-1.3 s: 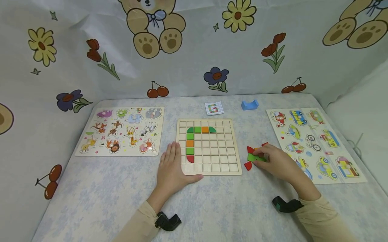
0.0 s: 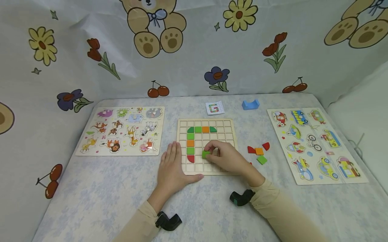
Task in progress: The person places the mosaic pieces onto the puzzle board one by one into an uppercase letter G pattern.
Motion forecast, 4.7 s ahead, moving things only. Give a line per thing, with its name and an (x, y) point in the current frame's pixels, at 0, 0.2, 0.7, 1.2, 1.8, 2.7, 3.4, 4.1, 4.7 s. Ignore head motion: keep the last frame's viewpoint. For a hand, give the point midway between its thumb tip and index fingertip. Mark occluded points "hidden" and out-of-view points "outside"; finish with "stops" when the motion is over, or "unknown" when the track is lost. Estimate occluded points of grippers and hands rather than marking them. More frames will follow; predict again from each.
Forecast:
light green square tile: (206, 155) (201, 156) (199, 158) stops
orange square tile: (259, 151) (259, 151) (259, 151) (259, 151) (259, 151) (260, 153) (231, 150) (208, 157) (208, 159)
right hand: (208, 156) (202, 156) (201, 157) (201, 161) (224, 154) (263, 154) (233, 151) (209, 159) (210, 162)

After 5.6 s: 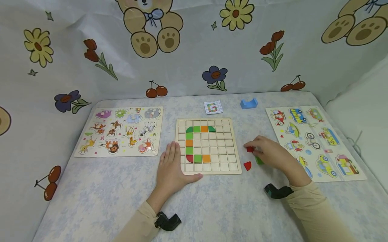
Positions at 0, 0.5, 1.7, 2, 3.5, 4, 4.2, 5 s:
red quarter-circle tile: (250, 149) (248, 151) (214, 156) stops
light green square tile: (259, 161) (259, 161) (259, 161) (259, 161) (260, 160) (251, 152) (238, 148) (214, 150)
right hand: (252, 151) (251, 153) (216, 159) (216, 160) (263, 162) (253, 153) (239, 150) (216, 151)

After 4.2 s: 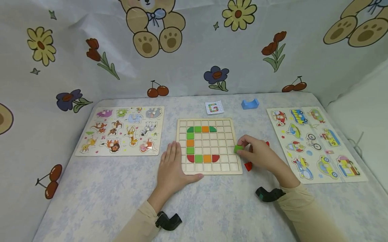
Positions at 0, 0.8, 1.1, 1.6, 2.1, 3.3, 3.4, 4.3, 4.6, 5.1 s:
light green square tile: (239, 149) (215, 150) stops
red quarter-circle tile: (267, 143) (267, 143) (267, 143) (267, 144) (266, 144) (249, 140) (242, 138) (214, 141) stops
right hand: (241, 150) (217, 151) (217, 152) (248, 144) (267, 145) (251, 141) (245, 140) (214, 143) (216, 144) (240, 152)

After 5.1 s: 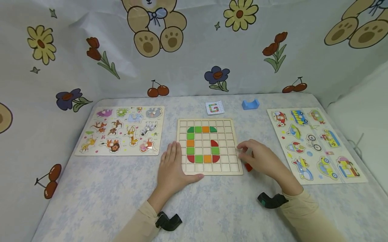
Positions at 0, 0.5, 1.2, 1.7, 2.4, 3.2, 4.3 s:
red quarter-circle tile: (249, 167) (250, 164) (251, 160) (251, 159) (250, 158) (246, 159) (247, 156)
right hand: (241, 153) (250, 164) (251, 162) (249, 161) (250, 159) stops

